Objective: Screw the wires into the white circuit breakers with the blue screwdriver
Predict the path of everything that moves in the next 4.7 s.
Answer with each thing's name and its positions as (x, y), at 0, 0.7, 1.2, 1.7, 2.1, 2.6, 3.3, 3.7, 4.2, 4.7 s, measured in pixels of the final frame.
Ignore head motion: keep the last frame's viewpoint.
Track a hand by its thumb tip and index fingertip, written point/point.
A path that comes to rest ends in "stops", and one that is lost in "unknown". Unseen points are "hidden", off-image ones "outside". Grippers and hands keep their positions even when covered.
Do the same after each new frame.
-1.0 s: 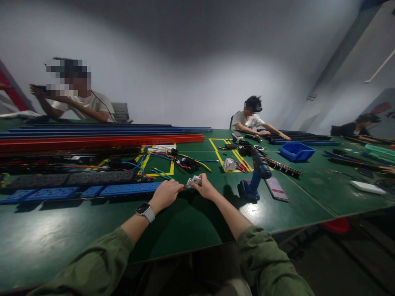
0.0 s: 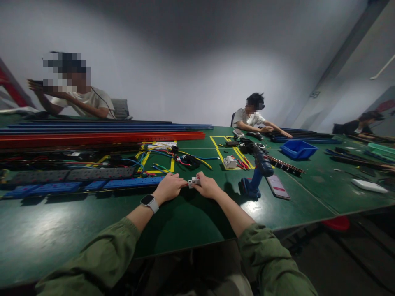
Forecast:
white circuit breaker: (194, 182) (195, 175) (197, 176) (196, 175) (195, 176) (192, 171) (188, 171) stops
blue cordless screwdriver: (257, 175) (257, 175) (257, 175) (253, 175) (250, 175) (216, 200) (204, 204) stops
left hand: (182, 186)/(185, 188) (192, 181)/(192, 169) (194, 179)/(195, 177) (193, 177)/(192, 177) (194, 178)/(191, 177) (191, 173)/(188, 172) stops
right hand: (192, 186)/(196, 179) (196, 181)/(196, 173) (214, 176)/(214, 169) unknown

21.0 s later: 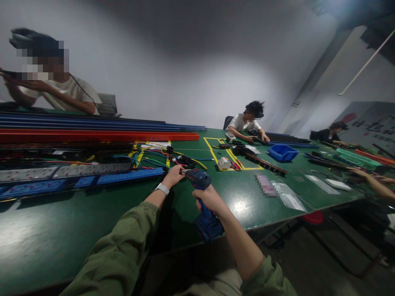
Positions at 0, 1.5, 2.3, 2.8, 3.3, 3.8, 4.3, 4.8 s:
right hand: (194, 195)/(194, 190) (200, 190)/(201, 189) (198, 191)/(198, 185) (197, 193)/(197, 187) (199, 193)/(198, 185) (197, 192)/(197, 184) stops

